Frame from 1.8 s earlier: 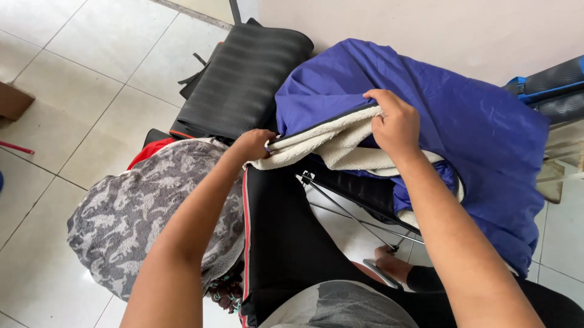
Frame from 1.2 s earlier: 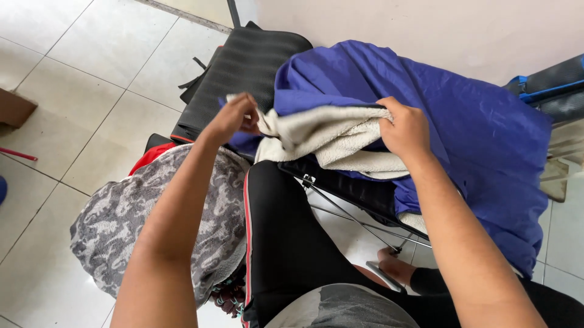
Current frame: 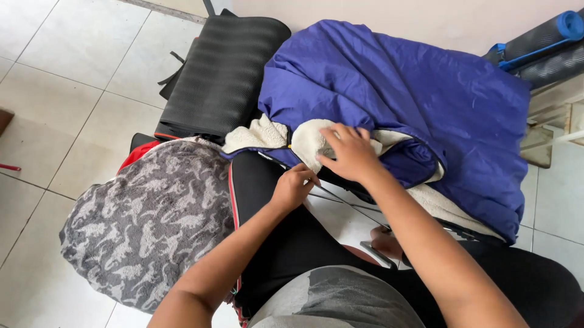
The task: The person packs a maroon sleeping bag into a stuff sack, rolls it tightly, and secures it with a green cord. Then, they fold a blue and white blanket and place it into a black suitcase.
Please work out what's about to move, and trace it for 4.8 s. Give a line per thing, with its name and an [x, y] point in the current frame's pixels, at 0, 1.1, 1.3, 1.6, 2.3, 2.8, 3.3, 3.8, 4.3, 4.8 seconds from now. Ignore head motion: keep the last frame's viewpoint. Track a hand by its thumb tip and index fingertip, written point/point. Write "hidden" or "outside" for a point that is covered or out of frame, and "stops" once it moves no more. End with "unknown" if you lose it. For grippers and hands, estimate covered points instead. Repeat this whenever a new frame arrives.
blue blanket with white fleece lining: [401, 109] [404, 110] [411, 110] [415, 113] [403, 115] [408, 112] [400, 110] [394, 105] [410, 113] [412, 112]
left hand: [314, 185]/[317, 186] [278, 116]/[280, 119] [274, 84]/[287, 82] [294, 106]/[297, 78] [226, 123]/[229, 120] [260, 167]/[285, 159] [237, 120]/[239, 110] [146, 41]/[156, 25] [277, 122]/[261, 100] [238, 76]/[236, 70]
right hand: [319, 158]/[321, 133] [322, 135]/[316, 125] [310, 122]/[313, 99] [296, 115]/[301, 114] [305, 186]/[295, 176] [367, 143]/[380, 118] [388, 136]/[384, 133] [450, 126]/[458, 141] [454, 128]/[459, 146] [464, 130]/[468, 125]

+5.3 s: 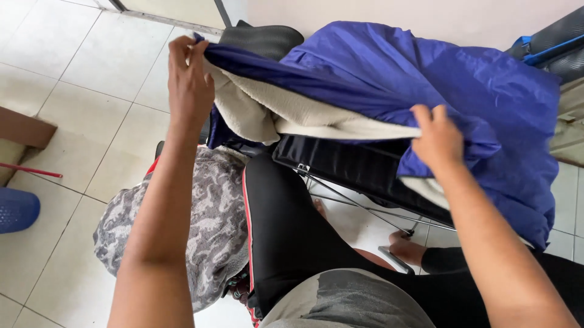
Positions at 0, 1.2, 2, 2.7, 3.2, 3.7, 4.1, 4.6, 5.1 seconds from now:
blue blanket with white fleece lining: [406, 105] [414, 107] [403, 107] [392, 111] [395, 96] [390, 103] [391, 103] [403, 105] [413, 104]
left hand: [204, 72]/[206, 51] [295, 112]/[296, 96] [239, 123]/[231, 119] [249, 88]/[248, 81] [250, 134]/[244, 111] [283, 116]/[282, 99] [268, 64]/[272, 57] [267, 114]/[274, 82] [269, 112]/[262, 104]
right hand: [421, 138]/[416, 112] [382, 146]/[382, 137] [355, 104]/[348, 95] [263, 124]/[262, 102] [296, 79]/[296, 76] [351, 96]/[355, 99] [284, 115]/[284, 94] [301, 98]/[302, 93] [330, 122]/[337, 118]

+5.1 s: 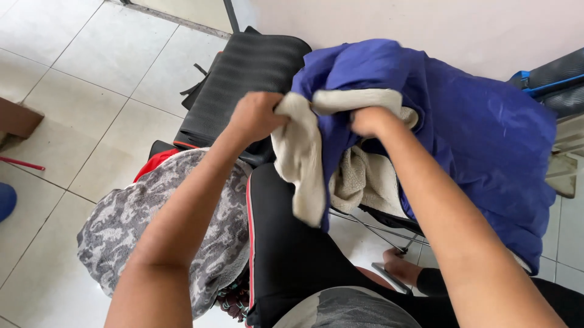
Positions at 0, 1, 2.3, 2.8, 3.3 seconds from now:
left hand: [286, 124]/[279, 115] [297, 128]/[290, 121] [379, 172]/[376, 174] [368, 134]/[350, 120] [348, 147]/[359, 134]
right hand: [340, 137]/[347, 133] [311, 142]/[301, 116] [360, 131]/[373, 105] [387, 94]/[389, 85] [429, 77]/[435, 80]

